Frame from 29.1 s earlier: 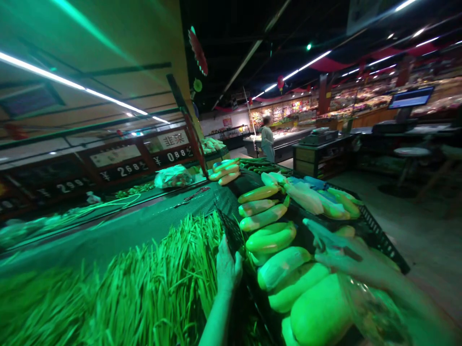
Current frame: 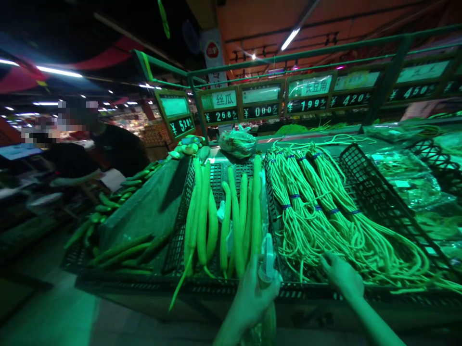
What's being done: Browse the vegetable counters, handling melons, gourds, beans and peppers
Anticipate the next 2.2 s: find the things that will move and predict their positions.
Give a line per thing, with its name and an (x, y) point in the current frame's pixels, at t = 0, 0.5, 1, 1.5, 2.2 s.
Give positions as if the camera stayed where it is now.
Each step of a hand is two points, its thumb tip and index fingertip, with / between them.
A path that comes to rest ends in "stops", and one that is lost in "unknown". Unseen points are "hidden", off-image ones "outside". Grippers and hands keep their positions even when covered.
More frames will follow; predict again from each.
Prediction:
clear plastic spray bottle: (264, 300) (201, 292) (244, 273) (190, 254) (245, 232)
left hand: (277, 279)/(270, 262) (204, 253)/(195, 248) (262, 247)/(256, 235) (196, 221)/(186, 215) (266, 210)/(262, 204)

